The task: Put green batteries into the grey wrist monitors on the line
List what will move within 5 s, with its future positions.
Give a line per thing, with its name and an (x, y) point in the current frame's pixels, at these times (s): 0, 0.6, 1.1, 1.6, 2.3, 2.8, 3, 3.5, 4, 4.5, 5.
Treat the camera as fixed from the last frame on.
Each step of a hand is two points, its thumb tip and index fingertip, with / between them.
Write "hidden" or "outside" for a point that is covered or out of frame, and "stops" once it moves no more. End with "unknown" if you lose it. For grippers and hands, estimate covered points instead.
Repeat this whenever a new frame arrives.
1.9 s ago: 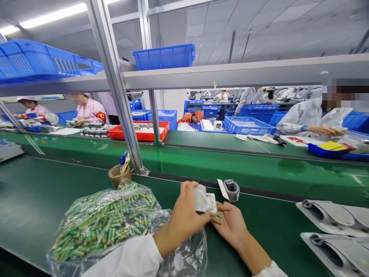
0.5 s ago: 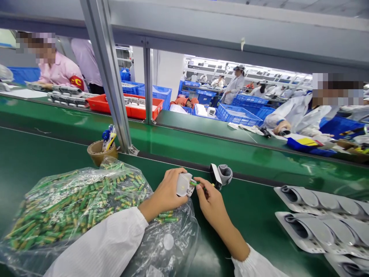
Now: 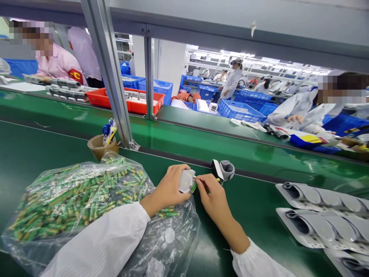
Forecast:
green batteries: (194, 186) (196, 187) (207, 187) (198, 183) (197, 182) (198, 180) (212, 183) (195, 185) (196, 187) (197, 188) (196, 192)
right hand: (198, 180)/(194, 180) (191, 185)/(194, 186) (195, 181)/(199, 180) (199, 180)/(197, 181) (195, 180)/(203, 180) (195, 182)/(194, 181) (193, 189)/(191, 187) (204, 199)/(203, 197) (200, 182)/(202, 188) (196, 189)/(195, 189) (194, 195)/(191, 193)

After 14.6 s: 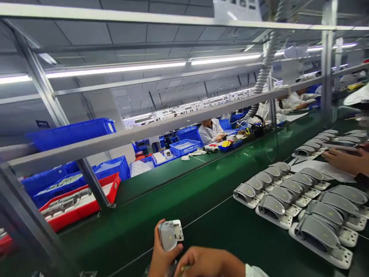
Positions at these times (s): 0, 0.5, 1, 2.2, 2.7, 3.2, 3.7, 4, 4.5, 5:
grey wrist monitor: (171, 234) (174, 241) (174, 241) (180, 243) (180, 245) (179, 245) (179, 245) (178, 244) stops
green battery: hidden (191, 237) hidden (190, 240) (189, 240) (187, 240) (186, 240) stops
green batteries: hidden hidden hidden (199, 247) (197, 247) (196, 248) (193, 228) (192, 230) (196, 252) (200, 241)
left hand: (180, 241)/(164, 220) (176, 234)/(170, 230) (173, 232)/(169, 231) (184, 241)/(176, 234) (184, 242)/(177, 235) unknown
right hand: (178, 272)/(178, 275) (190, 230)/(192, 233) (195, 255)/(193, 248) (191, 244)/(189, 242) (189, 243)/(191, 250) (189, 246)/(189, 250) (187, 234)/(189, 220) (186, 238)/(187, 228) (188, 233)/(188, 234) (190, 234)/(192, 237)

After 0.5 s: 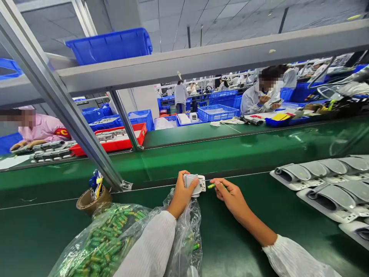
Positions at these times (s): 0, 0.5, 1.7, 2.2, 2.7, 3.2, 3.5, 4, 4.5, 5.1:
green battery: (212, 185) hidden (210, 187) (208, 187) (207, 187) stops
green batteries: hidden hidden (218, 194) (216, 194) (214, 194) (217, 180) (214, 181) (216, 197) (221, 191) (219, 193)
left hand: (198, 179)/(190, 175) (196, 177)/(190, 175) (203, 186)/(196, 179) (204, 187)/(197, 181) unknown
right hand: (215, 180)/(211, 183) (210, 198)/(208, 193) (210, 190)/(208, 188) (207, 189)/(207, 194) (207, 191)/(207, 194) (212, 182)/(211, 173) (208, 185)/(208, 178) (212, 182)/(209, 183) (212, 183)/(212, 186) (205, 195)/(201, 194)

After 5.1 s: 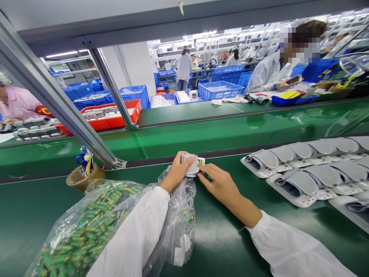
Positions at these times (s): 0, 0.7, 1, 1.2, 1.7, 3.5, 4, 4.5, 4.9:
grey wrist monitor: (193, 165) (195, 166) (195, 166) (196, 167) (196, 165) (206, 167) (206, 167) (206, 167) (217, 160)
grey wrist monitor: hidden hidden hidden hidden hidden (200, 149) (184, 157) (189, 161) (187, 161)
green battery: (201, 163) (202, 165) (203, 166) (204, 165) hidden (211, 166) hidden hidden hidden
green batteries: (215, 171) (213, 173) (212, 174) (212, 172) hidden (197, 191) (217, 159) (202, 177) (219, 171)
left hand: (195, 156)/(190, 156) (195, 157)/(192, 158) (195, 156)/(192, 158) (199, 159)/(195, 159) (196, 158)/(190, 150) (202, 144)/(187, 142) (187, 153)/(180, 149) (189, 153)/(183, 153) (191, 157)/(182, 154)
right hand: (200, 173)/(195, 171) (199, 172)/(205, 161) (198, 173)/(198, 167) (200, 171)/(199, 166) (220, 161)/(213, 163) (189, 197)/(191, 199) (218, 152)/(209, 155) (200, 174)/(193, 174) (207, 165)/(209, 162)

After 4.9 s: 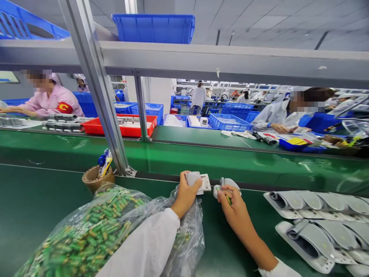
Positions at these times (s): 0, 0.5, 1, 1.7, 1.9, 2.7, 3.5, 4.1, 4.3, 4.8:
grey wrist monitor: (197, 182) (205, 188) (206, 189) (205, 187) (204, 186) (204, 187) (205, 188) (207, 190) (206, 188) (205, 187)
green batteries: (228, 199) (225, 199) (225, 201) (226, 204) (217, 193) (214, 192) (212, 196) (215, 196) (213, 193) (213, 193)
left hand: (202, 179)/(193, 174) (213, 192)/(204, 178) (213, 192)/(206, 180) (211, 188)/(203, 178) (211, 188)/(203, 177) (212, 188)/(203, 177) (211, 188)/(203, 176) (213, 190)/(207, 178) (212, 187)/(205, 177) (211, 185)/(204, 176)
right hand: (218, 190)/(218, 188) (216, 191)/(215, 191) (212, 196)/(211, 199) (221, 200)/(216, 192) (218, 190)/(214, 188) (217, 193)/(214, 191) (208, 198)/(212, 192) (207, 199)/(207, 192) (208, 198)/(209, 188) (211, 197)/(210, 184)

